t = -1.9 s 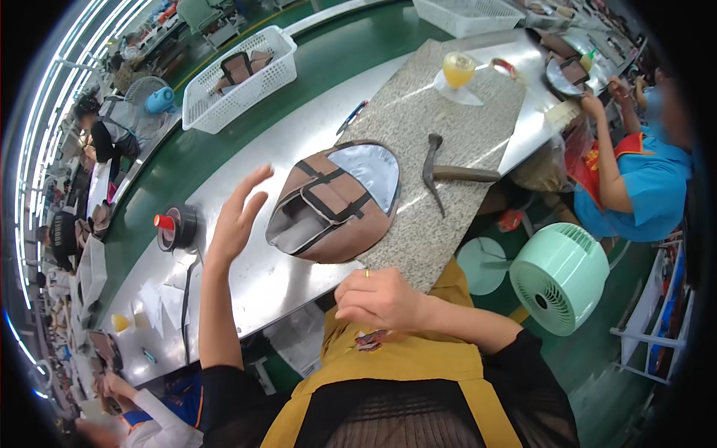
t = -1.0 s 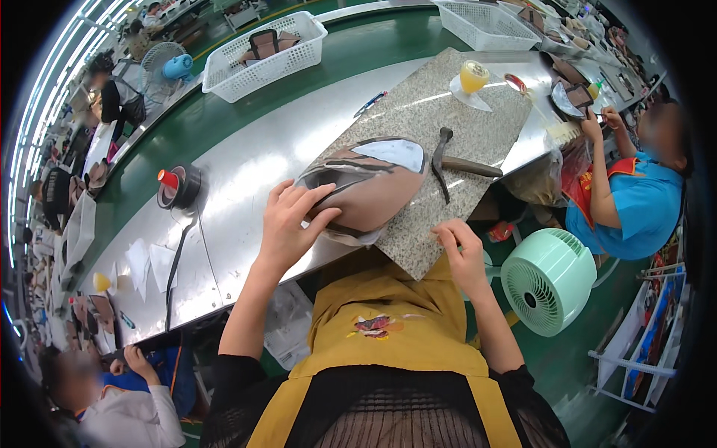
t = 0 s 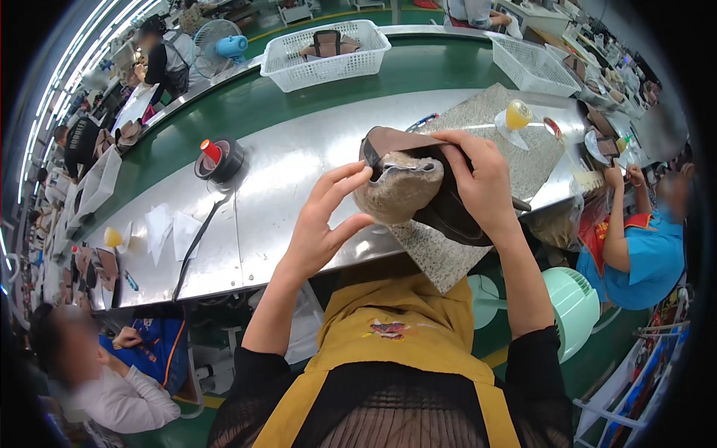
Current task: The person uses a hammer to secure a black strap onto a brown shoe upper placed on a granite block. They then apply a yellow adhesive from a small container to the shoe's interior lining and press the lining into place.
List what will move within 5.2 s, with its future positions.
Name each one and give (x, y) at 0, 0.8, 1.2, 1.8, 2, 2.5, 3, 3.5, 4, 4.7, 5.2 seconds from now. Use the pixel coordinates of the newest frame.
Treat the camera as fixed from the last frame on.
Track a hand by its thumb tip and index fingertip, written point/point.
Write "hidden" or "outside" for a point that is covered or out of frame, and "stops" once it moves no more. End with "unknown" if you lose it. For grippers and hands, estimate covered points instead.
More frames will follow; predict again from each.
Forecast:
brown shoe upper with black straps: (412, 179) (372, 154) (385, 146) (385, 156) (386, 176) (396, 189) (394, 193) (396, 187) (394, 191) (406, 209) (402, 203)
left hand: (372, 217)/(369, 173) (356, 161)/(351, 136) (385, 164)/(374, 136) (291, 167)/(310, 133) (304, 188)/(328, 144) (326, 199)/(350, 192) (346, 178)/(355, 157) (347, 184)/(351, 161) (321, 198)/(335, 189) (365, 263)/(368, 245) (412, 253)/(402, 244)
right hand: (446, 150)/(439, 139) (460, 151)/(464, 138) (438, 153)/(443, 146) (487, 154)/(470, 153) (458, 163)/(453, 149) (481, 211)/(475, 200) (487, 189)/(491, 173) (489, 186)/(494, 172) (462, 197)/(459, 185) (430, 200)/(428, 186) (419, 214)/(422, 193)

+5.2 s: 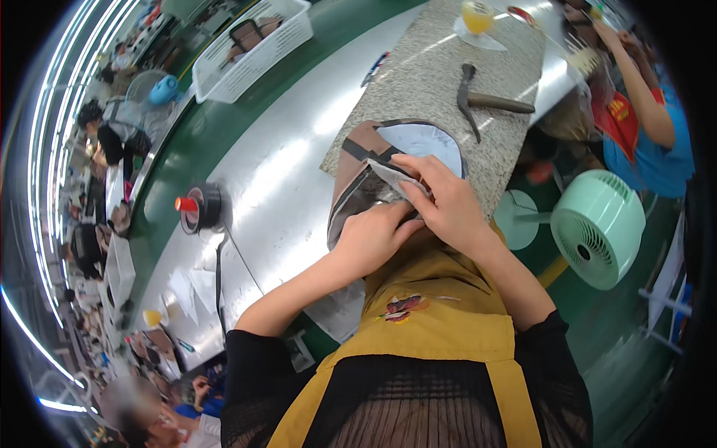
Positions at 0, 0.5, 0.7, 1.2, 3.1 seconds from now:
brown shoe upper with black straps: (387, 174) (448, 292) (467, 319) (540, 316) (486, 247)
left hand: (420, 226)/(406, 217) (434, 278)/(436, 263) (456, 295)/(461, 278) (529, 318)/(523, 293) (477, 226)/(479, 221)
right hand: (406, 184)/(399, 158) (450, 250)/(430, 223) (492, 284)/(488, 272) (562, 296)/(563, 289) (498, 222)/(497, 217)

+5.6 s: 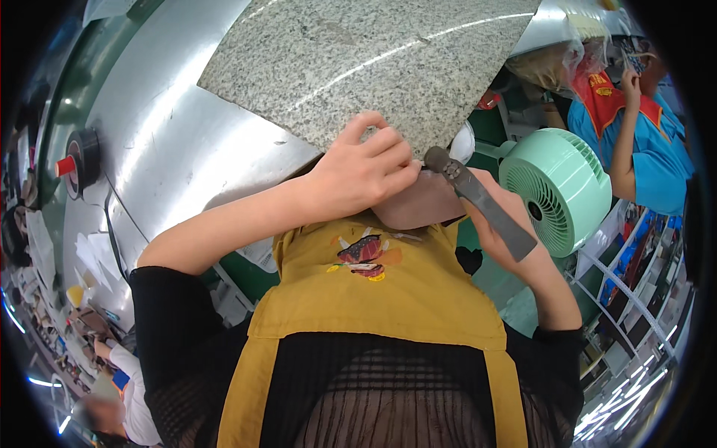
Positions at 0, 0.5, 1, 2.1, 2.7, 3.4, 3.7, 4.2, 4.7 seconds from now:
brown shoe upper with black straps: (417, 202) (416, 202) (409, 202) (402, 202) (402, 205) (395, 207) (393, 208) (394, 207) (406, 204)
cobbler's hammer: (479, 202) (482, 199) (467, 210) (457, 205) (451, 208) (431, 209) (427, 214) (430, 209) (462, 212)
left hand: (391, 173)/(411, 165) (385, 175)/(402, 167) (380, 176)/(399, 165) (367, 179)/(384, 170) (362, 185)/(376, 176) (360, 185)/(369, 179) (361, 185)/(369, 177) (361, 181)/(368, 175) (376, 177)/(383, 169)
right hand: (470, 204)/(458, 171) (466, 200)/(459, 174) (453, 225)/(444, 175) (446, 214)/(431, 175) (438, 205)/(425, 178) (427, 213)/(412, 176) (418, 217)/(411, 184) (421, 211)/(410, 179) (454, 209)/(445, 183)

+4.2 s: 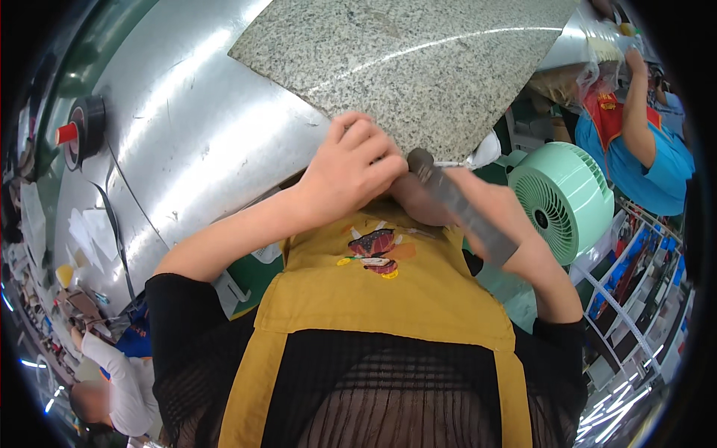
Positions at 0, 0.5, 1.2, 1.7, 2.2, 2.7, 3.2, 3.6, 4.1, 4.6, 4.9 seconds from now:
cobbler's hammer: (462, 205) (487, 211) (479, 206) (481, 209) (465, 209) (482, 198) (479, 203) (505, 196) (500, 197) (469, 208) (493, 199)
left hand: (388, 173)/(396, 168) (403, 170)/(412, 163) (392, 174)/(407, 168) (386, 175)/(402, 167) (387, 171)/(400, 165) (384, 175)/(397, 172) (386, 171)/(392, 165) (403, 179)/(404, 172) (402, 170)/(415, 161) (394, 172)/(414, 162) (389, 174)/(402, 168)
right hand: (449, 207)/(441, 174) (479, 208)/(472, 182) (467, 218)/(454, 176) (457, 221)/(455, 176) (452, 216)/(443, 176) (455, 210)/(445, 178) (439, 217)/(442, 180) (485, 206)/(476, 181) (484, 201)/(474, 178) (457, 208)/(458, 181) (469, 205)/(459, 173)

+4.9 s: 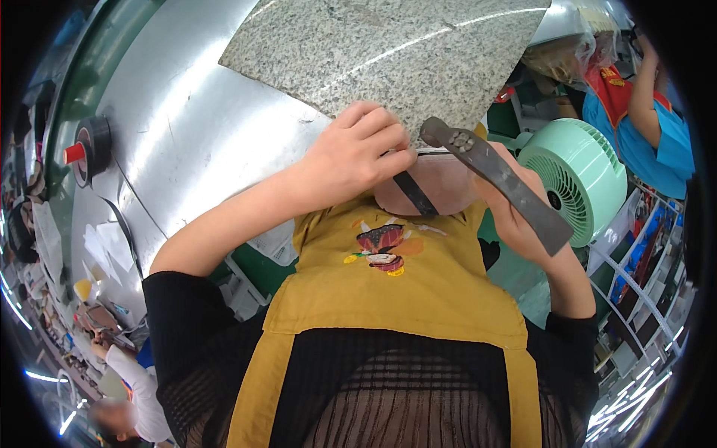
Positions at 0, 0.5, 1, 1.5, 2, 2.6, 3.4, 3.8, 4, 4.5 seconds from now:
brown shoe upper with black straps: (423, 185) (412, 188) (419, 185) (443, 196) (437, 186) (433, 188) (432, 187) (433, 187) (428, 189) (439, 192)
cobbler's hammer: (497, 179) (474, 189) (489, 186) (516, 167) (504, 188) (489, 186) (482, 174) (496, 180) (473, 184) (502, 167)
left hand: (390, 164)/(402, 156) (386, 162)/(401, 151) (385, 165)/(403, 152) (428, 181)/(426, 169) (407, 166)/(420, 153) (399, 170)/(415, 154) (394, 168)/(408, 156) (394, 172)/(408, 160) (395, 166)/(402, 158) (406, 171)/(407, 164)
right hand: (472, 187)/(459, 155) (459, 202)/(446, 161) (458, 198)/(442, 158) (493, 180)/(484, 167) (482, 198)/(479, 156) (474, 195)/(462, 162) (471, 188)/(457, 157) (464, 197)/(459, 160) (460, 201)/(452, 165) (484, 182)/(470, 160)

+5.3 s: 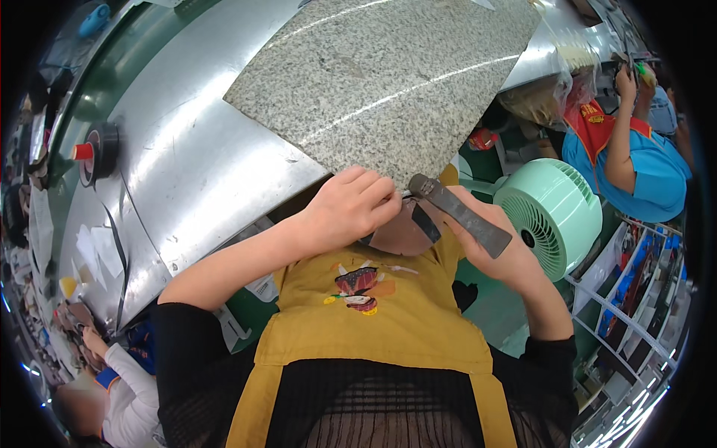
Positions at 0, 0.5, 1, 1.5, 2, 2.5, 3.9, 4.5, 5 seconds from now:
brown shoe upper with black straps: (406, 226) (400, 229) (397, 231) (398, 231) (395, 233) (393, 234) (394, 231) (390, 228) (384, 229)
cobbler's hammer: (460, 213) (458, 222) (448, 224) (452, 222) (440, 236) (439, 234) (468, 232) (461, 223) (442, 225)
left hand: (377, 209)/(393, 199) (381, 205)/(391, 196) (371, 210)/(387, 200) (366, 211)/(385, 199) (368, 210)/(382, 200) (370, 206)/(377, 198) (382, 210)/(396, 201) (375, 207)/(390, 197) (372, 203)/(383, 195)
right hand: (449, 227)/(437, 196) (436, 234)/(435, 203) (440, 228)/(430, 205) (441, 226)/(427, 200) (429, 243)/(421, 206) (429, 236)/(416, 210) (449, 240)/(444, 205) (444, 227)/(435, 202) (430, 234)/(426, 208)

